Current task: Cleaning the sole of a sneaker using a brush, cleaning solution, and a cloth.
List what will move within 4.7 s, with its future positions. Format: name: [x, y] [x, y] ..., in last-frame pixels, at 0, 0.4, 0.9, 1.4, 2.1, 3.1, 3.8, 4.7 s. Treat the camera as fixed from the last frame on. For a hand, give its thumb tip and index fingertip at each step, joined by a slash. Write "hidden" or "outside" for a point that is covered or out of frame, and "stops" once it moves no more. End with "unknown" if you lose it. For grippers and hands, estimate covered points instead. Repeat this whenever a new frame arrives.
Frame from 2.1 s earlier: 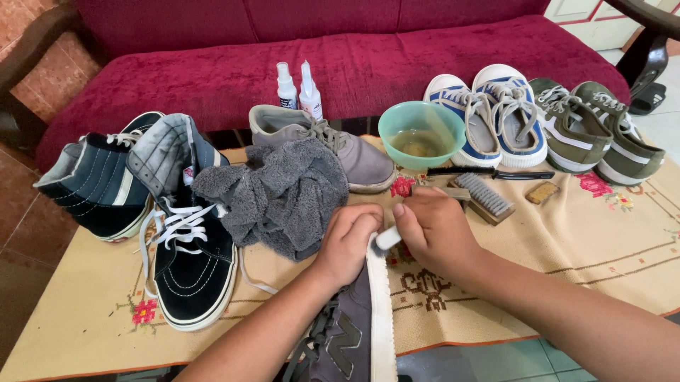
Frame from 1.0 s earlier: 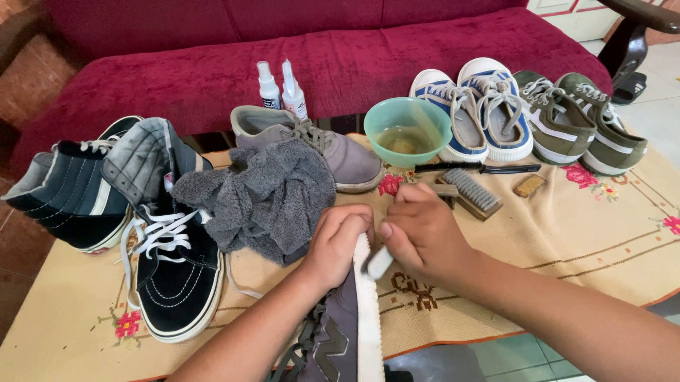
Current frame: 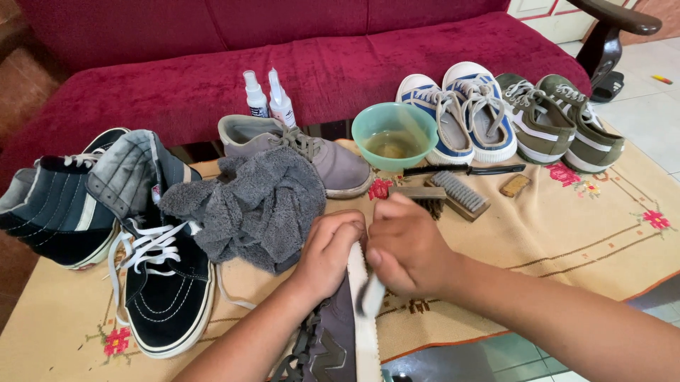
small white brush: [373, 294] [366, 250] [370, 277] [381, 310] [372, 261] [371, 286] [373, 246] [370, 241]
right hand: [368, 249]/[374, 265] [375, 215]/[377, 239] [371, 235]/[379, 259] [372, 259]/[382, 276] [377, 226]/[383, 253] [371, 243]/[380, 260] [377, 216]/[388, 239] [376, 211]/[388, 236]

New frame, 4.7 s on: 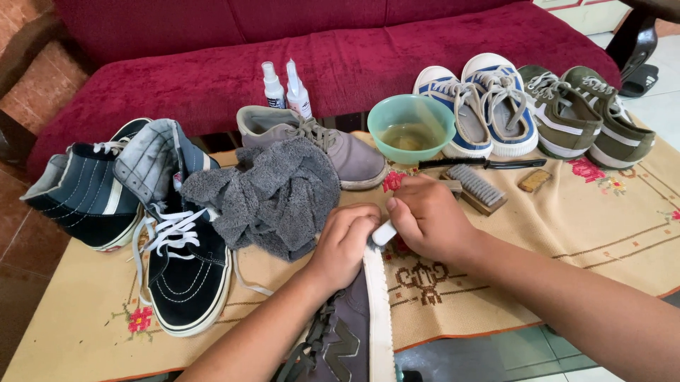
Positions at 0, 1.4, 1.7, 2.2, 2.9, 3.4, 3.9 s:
small white brush: [385, 232] [386, 241] [390, 240] [389, 234] [391, 276] [396, 276] [387, 238]
left hand: [373, 218]/[372, 243] [368, 193]/[389, 233] [371, 194]/[388, 233] stops
right hand: [391, 203]/[403, 228] [386, 209]/[403, 234] [391, 204]/[409, 226] [390, 204]/[408, 228] [385, 234]/[400, 253] [390, 230]/[403, 254] [393, 207]/[404, 236]

